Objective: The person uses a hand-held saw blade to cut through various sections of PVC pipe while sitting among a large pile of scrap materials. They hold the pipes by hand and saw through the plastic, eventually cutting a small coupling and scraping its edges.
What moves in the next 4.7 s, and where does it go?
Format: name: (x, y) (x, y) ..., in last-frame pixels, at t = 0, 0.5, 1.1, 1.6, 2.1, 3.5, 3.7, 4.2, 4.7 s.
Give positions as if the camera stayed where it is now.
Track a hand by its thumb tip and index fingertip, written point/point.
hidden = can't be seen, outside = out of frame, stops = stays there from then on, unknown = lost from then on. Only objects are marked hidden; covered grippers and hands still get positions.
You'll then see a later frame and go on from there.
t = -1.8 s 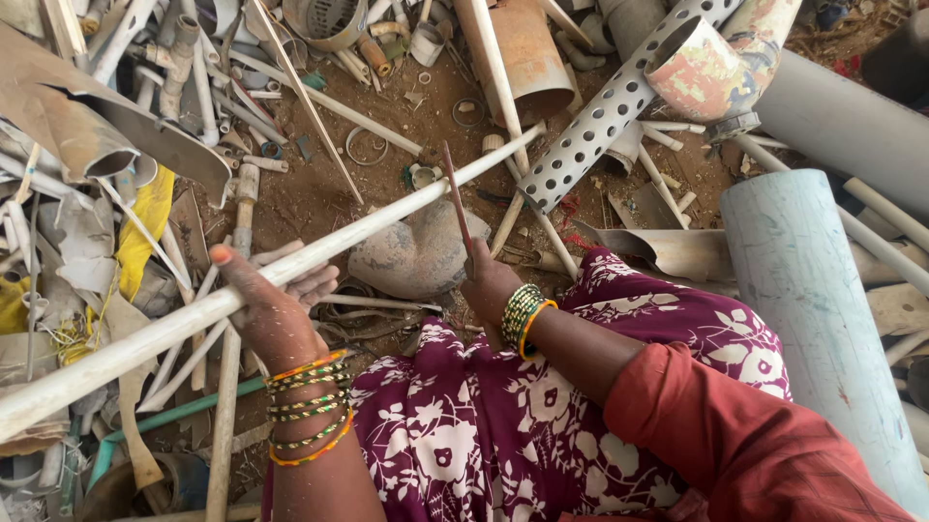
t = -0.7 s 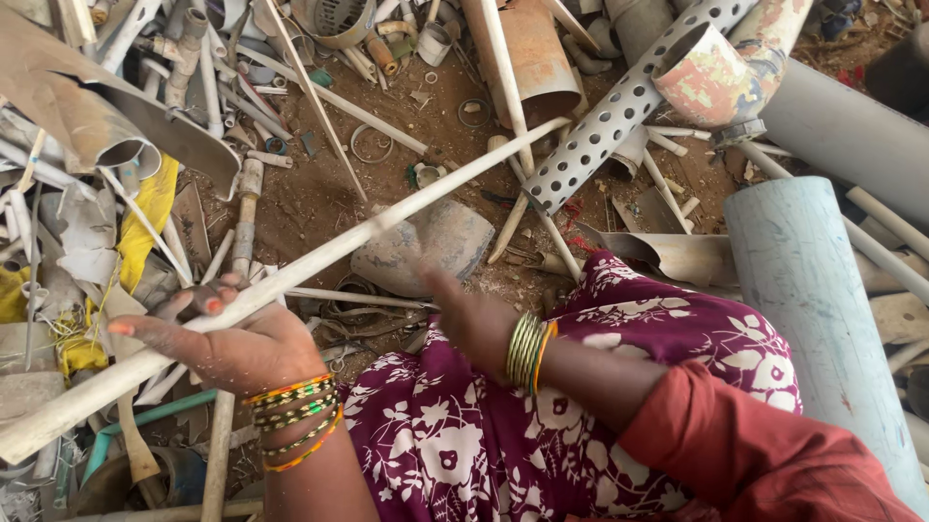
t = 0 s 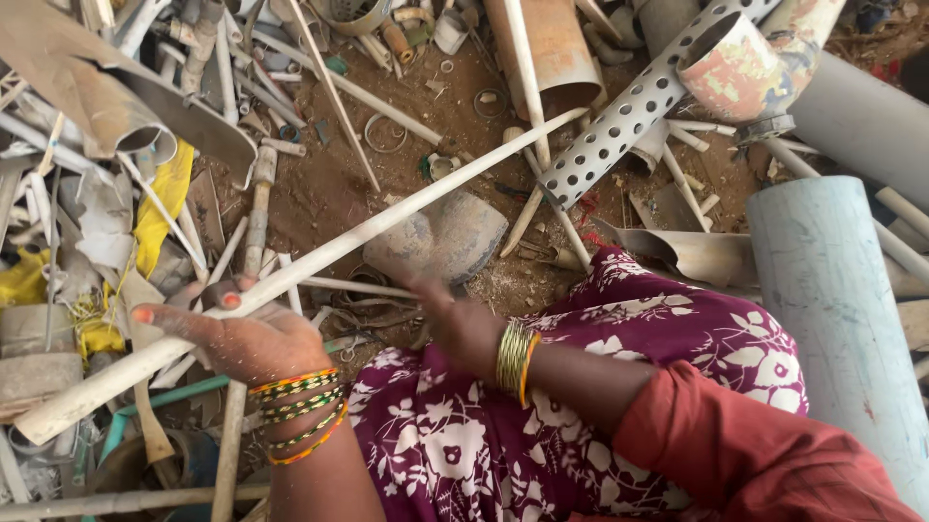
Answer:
long white PVC pipe: (305, 267) (295, 258) (300, 278) (298, 276) (299, 265) (310, 267) (323, 269) (326, 264) (331, 265)
red saw blade with wooden handle: (414, 273) (432, 253) (486, 200) (458, 250) (366, 298) (435, 225) (336, 287) (372, 256) (374, 255)
left hand: (128, 323)/(196, 297) (173, 290)/(178, 280) (146, 318)/(196, 299) (152, 313)/(191, 259) (175, 297)/(190, 234) (76, 365)/(168, 310) (96, 375)/(200, 315) (107, 360)/(202, 309) (109, 359)/(204, 310)
right hand: (445, 324)/(426, 276) (448, 309)/(432, 274) (474, 269)/(485, 240) (485, 342)/(456, 285) (428, 331)/(410, 298) (434, 301)/(446, 281) (401, 371)/(395, 326) (419, 332)/(418, 295) (415, 332)/(409, 304)

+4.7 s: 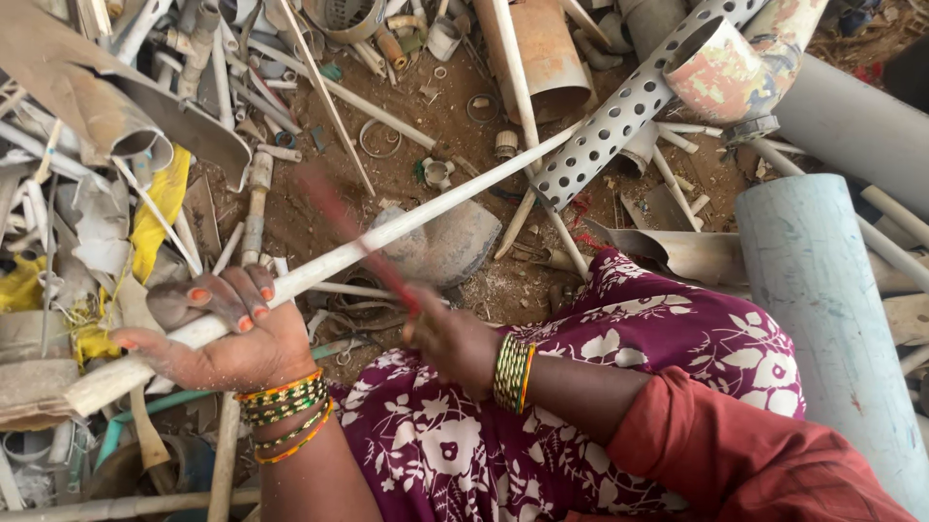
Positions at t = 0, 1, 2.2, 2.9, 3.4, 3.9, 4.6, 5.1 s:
long white PVC pipe: (327, 265) (332, 262) (302, 231) (306, 236) (300, 218) (292, 315) (264, 339) (238, 262)
red saw blade with wooden handle: (370, 255) (344, 274) (456, 199) (347, 261) (406, 214) (539, 126) (573, 101) (545, 109)
left hand: (106, 359)/(200, 310) (120, 354)/(216, 313) (218, 254)/(170, 244) (203, 246)/(174, 254) (329, 217)/(313, 201) (194, 303)/(213, 249) (222, 246)/(200, 221) (283, 233)/(282, 218)
right hand: (412, 331)/(405, 303) (408, 323)/(405, 307) (452, 270)/(461, 252) (423, 344)/(410, 303) (433, 294)/(440, 256) (508, 200)/(515, 164) (540, 182)/(544, 144) (529, 183)/(525, 153)

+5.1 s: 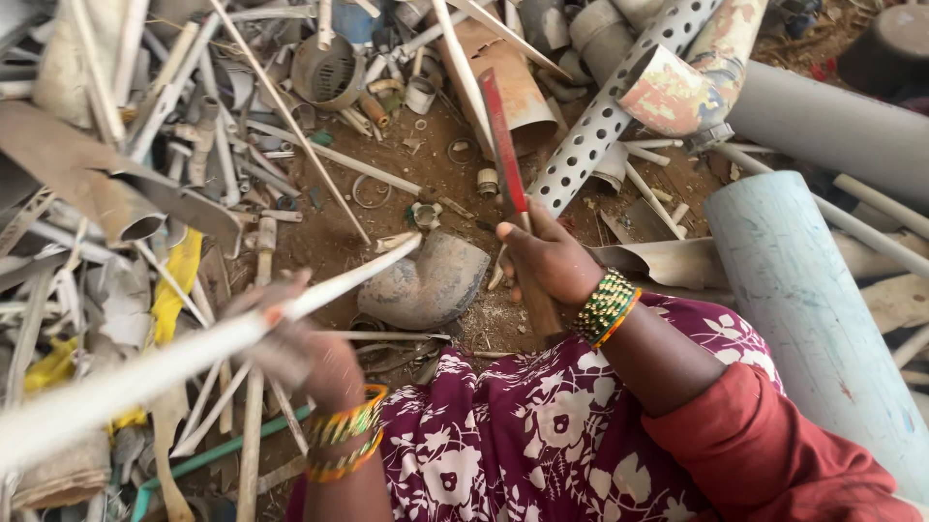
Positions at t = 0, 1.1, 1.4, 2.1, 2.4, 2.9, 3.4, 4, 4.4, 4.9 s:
long white PVC pipe: (232, 336) (243, 324) (243, 332) (249, 334) (248, 336) (232, 289) (214, 297) (225, 309) (234, 322) (239, 325)
red saw blade with wooden handle: (505, 157) (475, 202) (365, 329) (445, 276) (455, 272) (433, 264) (448, 275) (392, 282) (406, 279) (462, 273)
left hand: (271, 304)/(271, 290) (220, 313)/(202, 300) (210, 328)/(214, 317) (149, 358)/(106, 365) (146, 351)/(114, 358) (295, 253)/(280, 238) (273, 265)/(270, 254) (221, 297)/(257, 268) (210, 306)/(255, 293) (206, 309)/(245, 297)
right hand: (500, 225)/(495, 196) (494, 256)/(482, 248) (432, 389)/(415, 336) (456, 324)/(456, 289) (456, 313)/(460, 292) (443, 324)/(454, 282) (455, 315)/(459, 288) (440, 341)/(436, 305) (451, 340)/(451, 306) (473, 344)/(465, 311)

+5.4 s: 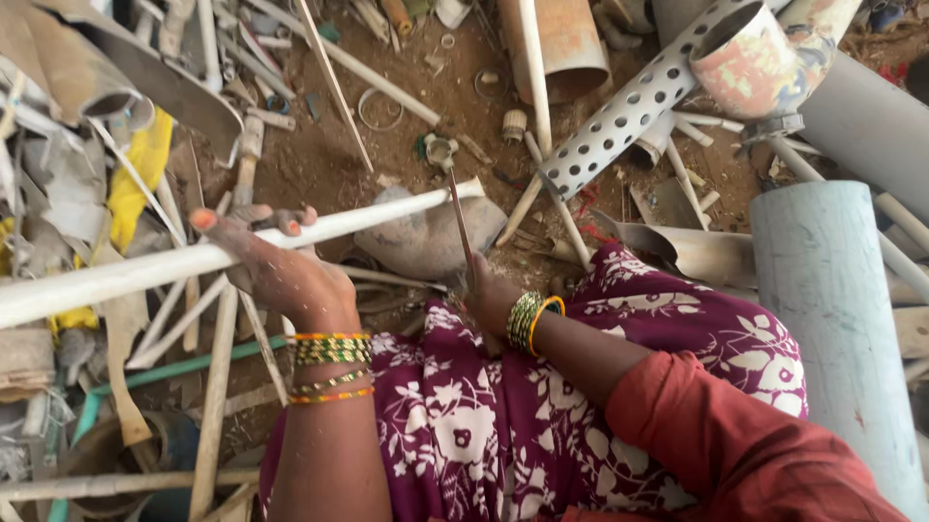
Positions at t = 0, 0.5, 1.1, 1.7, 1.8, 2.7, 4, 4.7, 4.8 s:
long white PVC pipe: (247, 246) (252, 250) (252, 249) (257, 261) (258, 254) (291, 253) (251, 247) (247, 253) (256, 250)
red saw blade with wooden handle: (463, 232) (434, 223) (459, 217) (442, 206) (448, 200) (441, 186) (454, 231) (462, 246) (432, 229)
left hand: (196, 224)/(238, 221) (186, 230)/(239, 228) (210, 239)/(252, 218) (261, 252)/(286, 222) (299, 237)/(319, 213) (180, 279)/(225, 239) (383, 213)/(380, 218) (329, 216)/(337, 216) (329, 217)/(338, 215)
right hand: (461, 302)/(471, 259) (450, 293)/(458, 247) (460, 285)/(477, 240) (452, 288)/(468, 239) (454, 285)/(471, 236) (451, 286)/(465, 233) (462, 293)/(473, 256) (457, 303)/(465, 257) (467, 303)/(452, 269)

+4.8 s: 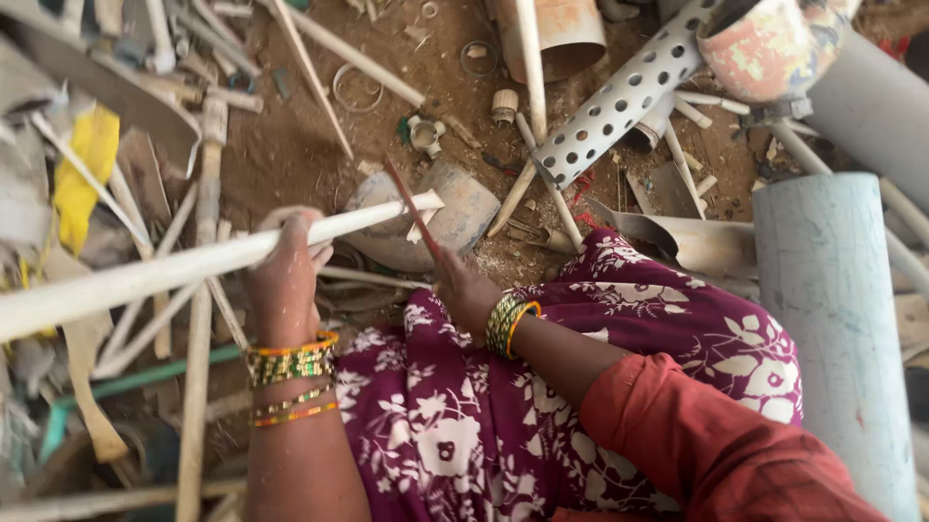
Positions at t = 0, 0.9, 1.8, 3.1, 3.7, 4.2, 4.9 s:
long white PVC pipe: (225, 257) (218, 268) (222, 264) (202, 267) (187, 273) (189, 261) (245, 233)
red saw blade with wooden handle: (418, 220) (454, 237) (446, 243) (435, 237) (567, 35) (549, 30) (564, 274)
left hand: (304, 218)/(314, 214) (320, 225)/(326, 227) (314, 222)/(319, 217) (346, 216)/(350, 221) (371, 219)/(371, 219) (379, 221)/(378, 218) (390, 220)/(387, 217)
right hand: (457, 296)/(441, 261) (444, 298)/(449, 259) (440, 288)/(447, 256) (443, 264)/(430, 229) (538, 150)/(560, 79) (522, 164)/(549, 91) (653, 287)/(619, 278)

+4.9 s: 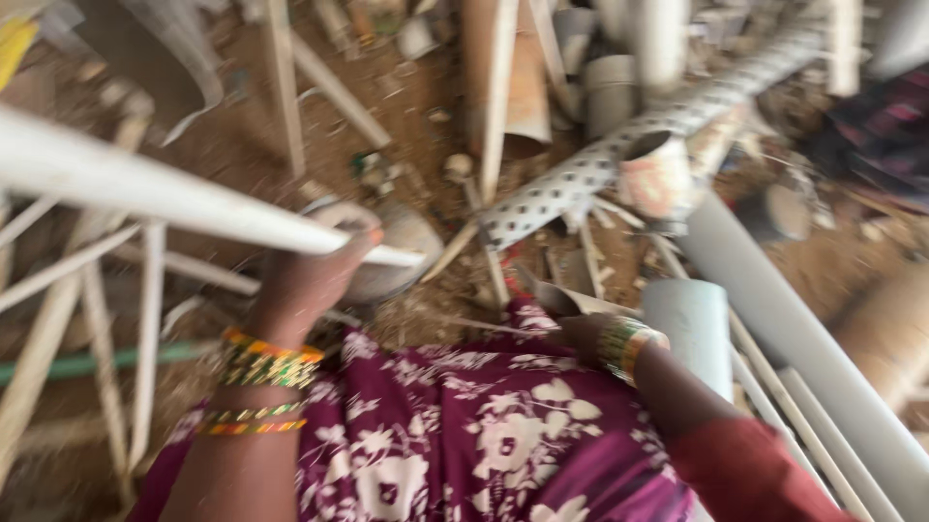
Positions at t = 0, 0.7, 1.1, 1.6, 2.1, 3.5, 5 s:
long white PVC pipe: (211, 207) (294, 218) (270, 205) (497, 53) (490, 47) (386, 199) (414, 239)
red saw blade with wooden handle: (501, 328) (494, 286) (500, 199) (616, 172) (658, 138) (489, 144) (610, 118)
left hand: (376, 237)/(371, 232) (374, 235)/(373, 238) (342, 221)/(348, 213) (321, 233)/(299, 229) (303, 212)/(303, 225) (364, 245)/(336, 237) (388, 276)/(361, 266)
right hand: (578, 355)/(549, 342) (560, 300)/(554, 274) (551, 254)/(551, 241) (559, 227)/(571, 218) (589, 211)/(602, 198) (496, 236)/(496, 205) (581, 197)/(601, 162)

